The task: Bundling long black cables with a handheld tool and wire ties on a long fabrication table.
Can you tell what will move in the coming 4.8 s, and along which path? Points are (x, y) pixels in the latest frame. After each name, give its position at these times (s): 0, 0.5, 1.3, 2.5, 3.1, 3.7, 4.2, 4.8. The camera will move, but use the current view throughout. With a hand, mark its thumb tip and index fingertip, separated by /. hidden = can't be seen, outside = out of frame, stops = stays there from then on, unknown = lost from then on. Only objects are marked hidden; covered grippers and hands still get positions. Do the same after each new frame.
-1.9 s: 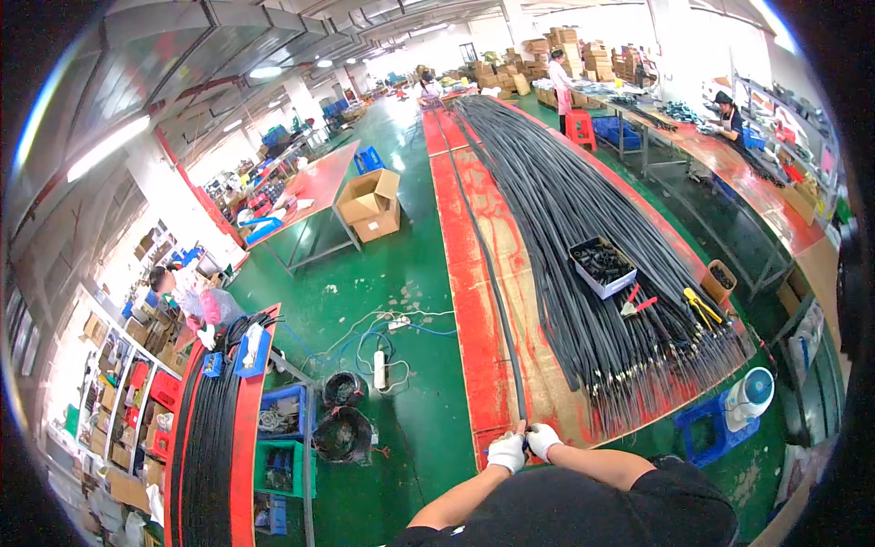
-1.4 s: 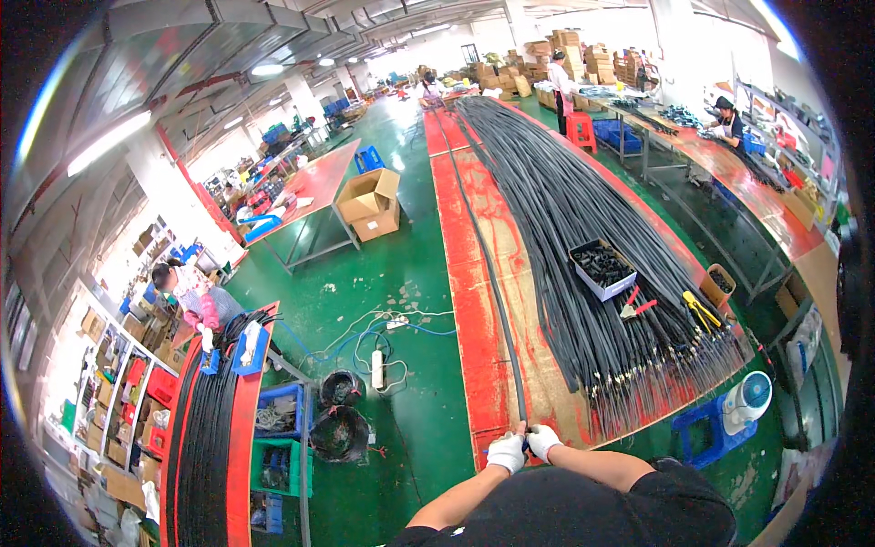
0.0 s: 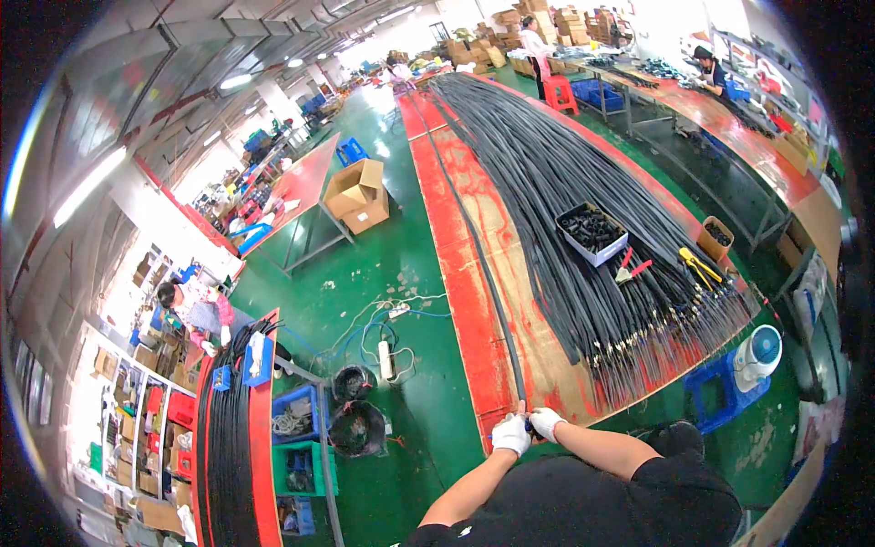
long black cable sleeve: (484, 263) (482, 263) (477, 247) (481, 266) (472, 272) (476, 268) (483, 280) (483, 295)
left hand: (530, 430)/(520, 402) (527, 430)/(518, 404) (531, 433)/(522, 404) (532, 434)/(528, 407) (529, 432)/(522, 405) (528, 437)/(526, 412) (526, 440)/(528, 420) (531, 458)/(534, 435)
right hand: (525, 416)/(524, 421) (525, 418)/(522, 424) (527, 415)/(524, 423) (536, 425)/(536, 428) (536, 439)/(540, 440) (538, 445)/(535, 452) (540, 468)/(542, 471) (544, 458)/(540, 461)

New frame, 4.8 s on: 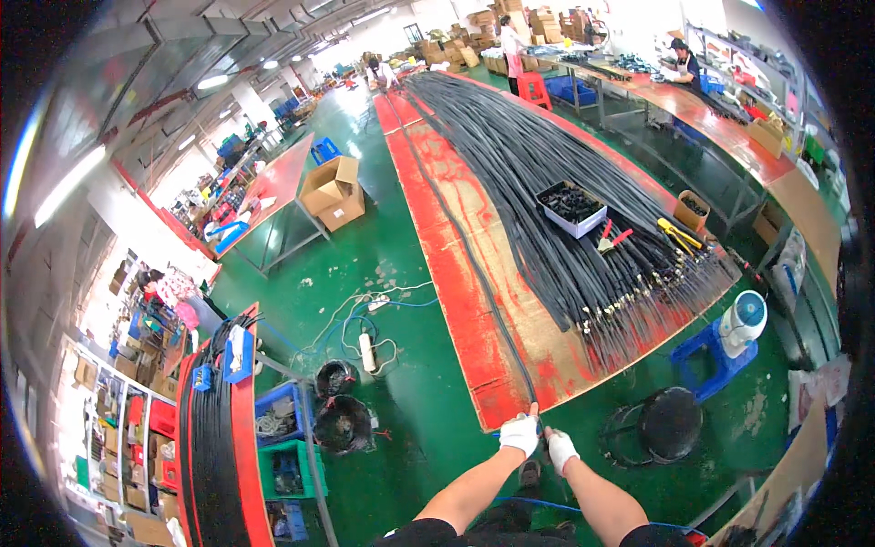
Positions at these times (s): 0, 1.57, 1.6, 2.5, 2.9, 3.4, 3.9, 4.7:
left hand: (533, 429)/(533, 405) (528, 423)/(527, 404) (526, 420)/(526, 405) (521, 424)/(519, 405) (519, 419)/(519, 402) (525, 421)/(524, 406) (518, 414)/(518, 398) (520, 414)/(517, 403)
right hand: (545, 429)/(541, 434) (542, 442)/(538, 446) (542, 446)/(537, 452) (531, 427)/(525, 433) (532, 443)/(526, 449) (539, 446)/(535, 452) stops

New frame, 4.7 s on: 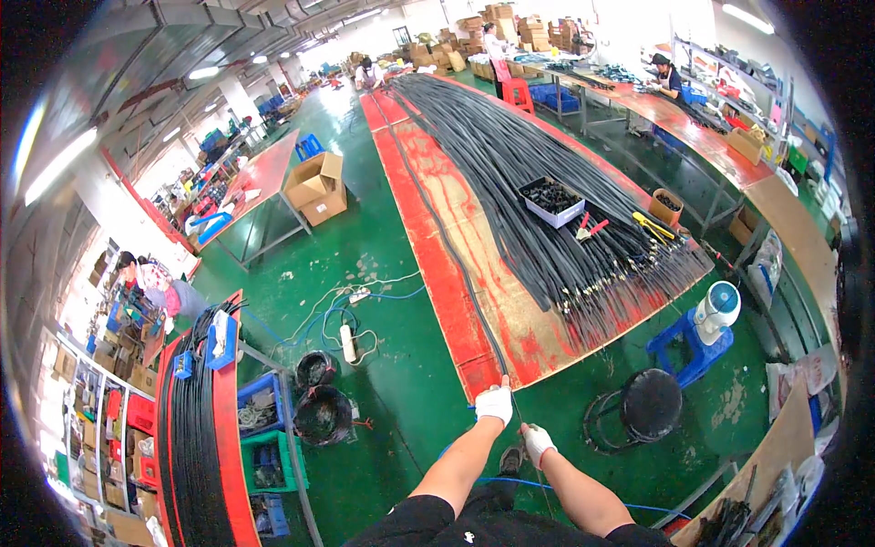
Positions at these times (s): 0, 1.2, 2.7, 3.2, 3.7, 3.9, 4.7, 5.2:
long black cable sleeve: (451, 243) (440, 230) (448, 223) (445, 229) (442, 234) (454, 239) (460, 271) (460, 254)
blue air gun with hose: (473, 406) (461, 382) (454, 357) (455, 360) (456, 371) (463, 367) (461, 401) (462, 393)
thin green pull string: (518, 413) (507, 384) (499, 369) (499, 363) (508, 402) (512, 383) (529, 468) (511, 416)
left hand: (505, 390)/(502, 381) (489, 366)/(487, 349) (483, 346)/(480, 325) (485, 349)/(481, 329) (482, 355)/(479, 338) (492, 352)/(488, 334) (492, 386)/(486, 367) (489, 377)/(486, 358)
right hand: (522, 423)/(518, 432) (507, 392)/(502, 401) (504, 384)/(503, 391) (502, 371)/(498, 379) (523, 433)/(518, 443) (522, 400)/(518, 411) outside (521, 436)/(515, 446)

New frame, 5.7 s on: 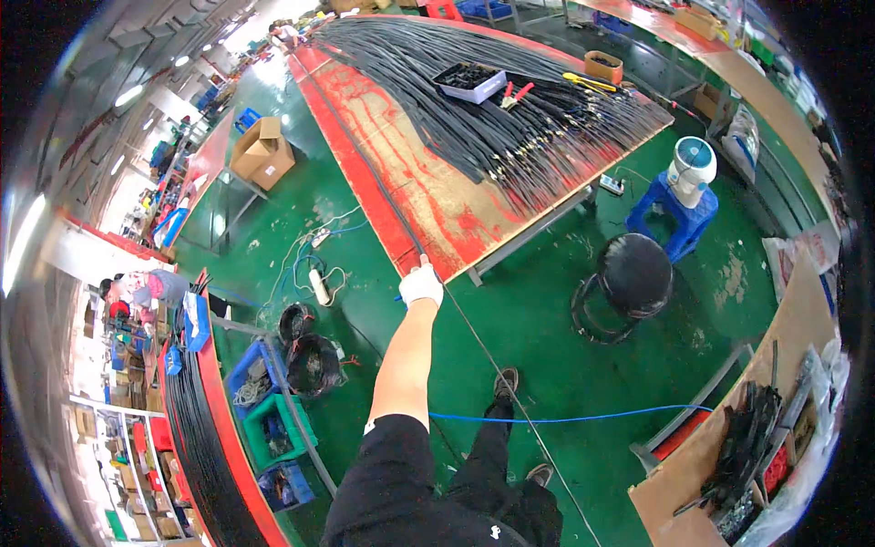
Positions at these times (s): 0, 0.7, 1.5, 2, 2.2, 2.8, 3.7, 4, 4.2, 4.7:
long black cable sleeve: (370, 165) (368, 153) (368, 173) (370, 177) (376, 183) (374, 178) (372, 194) (378, 177) (381, 192) (383, 191)
blue air gun with hose: (399, 298) (411, 297) (413, 313) (410, 311) (406, 310) (407, 309) (407, 326) stops
thin green pull string: (498, 372) (474, 311) (509, 372) (472, 327) (495, 369) (471, 340) (499, 385) (467, 326) (473, 339) (509, 409)
left hand: (431, 277)/(420, 256) (441, 278)/(434, 256) (442, 288)/(435, 269) (436, 291)/(429, 273) (433, 290)/(428, 273) (435, 295)/(431, 276) (436, 309)/(434, 289) stops
right hand: outside (490, 333)/(494, 342) (570, 473)/(567, 476) (488, 350)/(487, 363) (544, 445)/(540, 455) (481, 325)/(483, 327) (571, 477)/(568, 485) (477, 341)/(477, 349) (494, 368)/(492, 377) (579, 527)/(577, 531)

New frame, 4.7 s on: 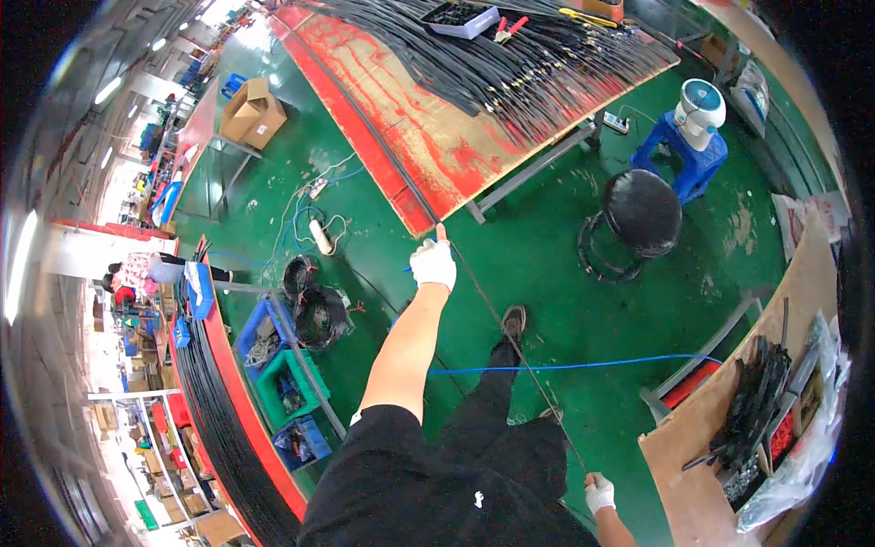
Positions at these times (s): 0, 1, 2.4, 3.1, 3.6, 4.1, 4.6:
long black cable sleeve: (373, 130) (376, 136) (388, 153) (382, 147) (383, 150) (392, 159) (400, 162)
blue air gun with hose: (410, 269) (418, 285) (462, 277) (454, 274) (450, 274) (459, 288) (462, 290)
thin green pull string: (517, 349) (498, 309) (487, 290) (465, 270) (463, 269) (475, 286) (476, 288)
left hand: (442, 249)/(436, 226) (450, 268)/(447, 241) (458, 280)/(451, 243) (451, 280)/(441, 245) (449, 276)/(440, 241) (457, 291)/(447, 257) (455, 289)/(450, 257)
right hand: (589, 475)/(587, 479) (535, 361)/(536, 370) (513, 315)/(517, 328) (475, 280)/(480, 290) (474, 285)/(480, 296) (486, 298)/(489, 308) (486, 304)/(489, 313)

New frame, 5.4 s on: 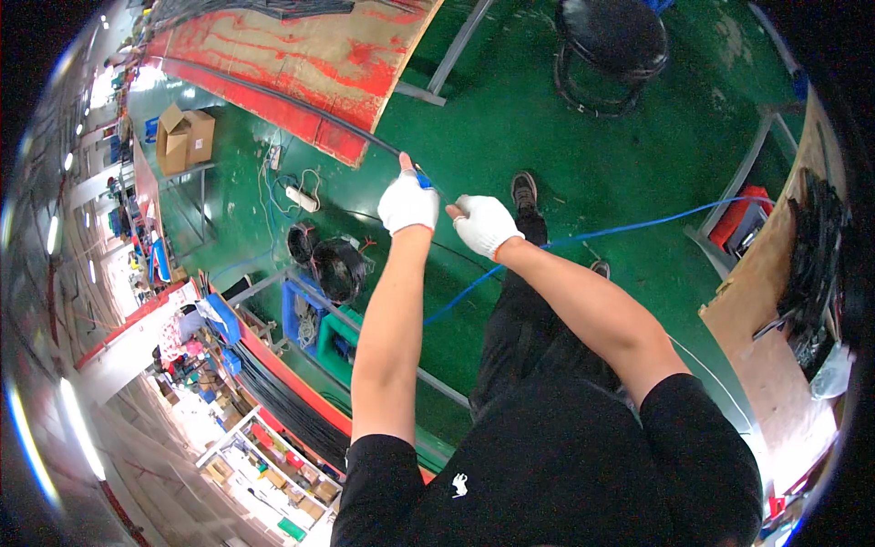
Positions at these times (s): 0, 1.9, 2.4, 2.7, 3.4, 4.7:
blue air gun with hose: (422, 179) (416, 163) (411, 170) (409, 175) (404, 181) (399, 202)
thin green pull string: (440, 193) (464, 190) (413, 132) (397, 118) (396, 121) hidden
inner cable with metal rod tip: hidden (455, 165) (425, 159) (450, 179) (441, 182) (433, 218)
left hand: (422, 185)/(400, 154) (422, 176)/(399, 139) (414, 183)/(399, 145) (411, 186)/(397, 147) (410, 190)/(394, 152) (407, 207)/(374, 176)
right hand: (452, 210)/(461, 214) (503, 224)/(511, 212) (427, 169)/(416, 142) (419, 161)/(419, 151) (412, 167)/(410, 157) (408, 175)/(411, 190)

